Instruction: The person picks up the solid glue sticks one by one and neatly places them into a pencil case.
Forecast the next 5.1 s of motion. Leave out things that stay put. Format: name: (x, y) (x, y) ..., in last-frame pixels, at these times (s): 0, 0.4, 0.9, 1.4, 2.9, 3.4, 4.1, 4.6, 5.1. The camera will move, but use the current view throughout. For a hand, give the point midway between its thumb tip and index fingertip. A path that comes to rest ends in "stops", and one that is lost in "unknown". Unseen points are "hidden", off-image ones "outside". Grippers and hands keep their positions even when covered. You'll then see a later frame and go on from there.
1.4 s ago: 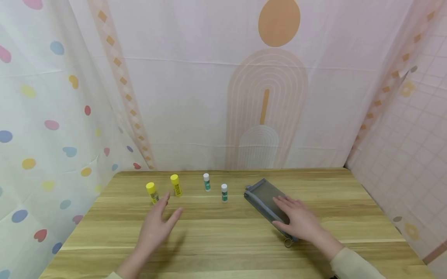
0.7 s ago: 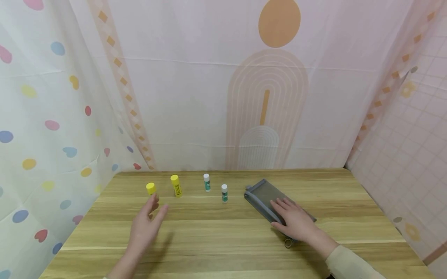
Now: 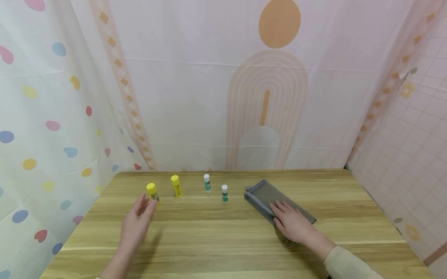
yellow glue stick: (153, 193) (153, 193) (153, 193) (153, 193) (153, 195) (155, 198) (165, 202) (181, 207) (199, 212)
left hand: (139, 195) (131, 194) (130, 192) (131, 189) (142, 189) (144, 191) (153, 194) (168, 198) (187, 203)

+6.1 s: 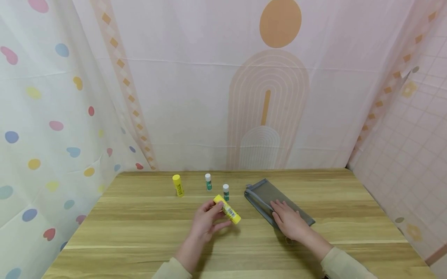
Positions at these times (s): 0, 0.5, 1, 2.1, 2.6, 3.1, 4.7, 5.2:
yellow glue stick: (228, 209) (240, 210) (254, 210) (261, 210) (263, 210) (273, 200) stops
left hand: (212, 200) (225, 200) (239, 201) (245, 200) (247, 201) (249, 202) (243, 202) (241, 199)

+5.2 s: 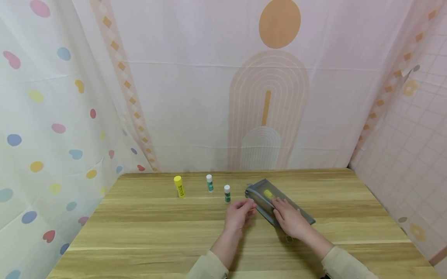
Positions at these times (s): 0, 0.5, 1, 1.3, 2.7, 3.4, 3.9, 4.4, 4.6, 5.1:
left hand: (242, 199) (237, 196) (233, 192) (231, 191) (208, 186) (188, 182) (175, 179) (167, 178) stops

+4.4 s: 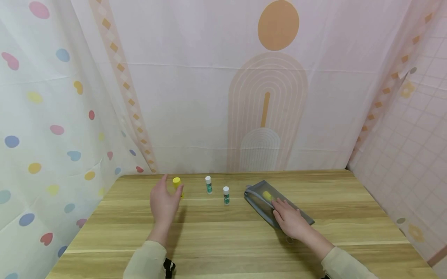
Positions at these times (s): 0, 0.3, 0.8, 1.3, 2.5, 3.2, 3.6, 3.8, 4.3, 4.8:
yellow glue stick: (178, 188) (178, 188) (178, 188) (179, 188) (178, 189) (183, 188) (185, 189) (187, 189) (196, 188) (207, 193)
left hand: (166, 179) (165, 179) (165, 180) (166, 181) (168, 184) (171, 182) (174, 183) (176, 183) (183, 182) (194, 186)

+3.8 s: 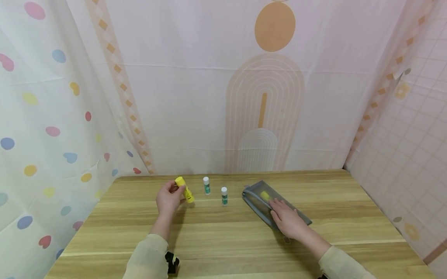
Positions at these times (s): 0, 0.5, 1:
yellow glue stick: (185, 190) (194, 189) (205, 193)
left hand: (174, 184) (181, 183) (192, 187)

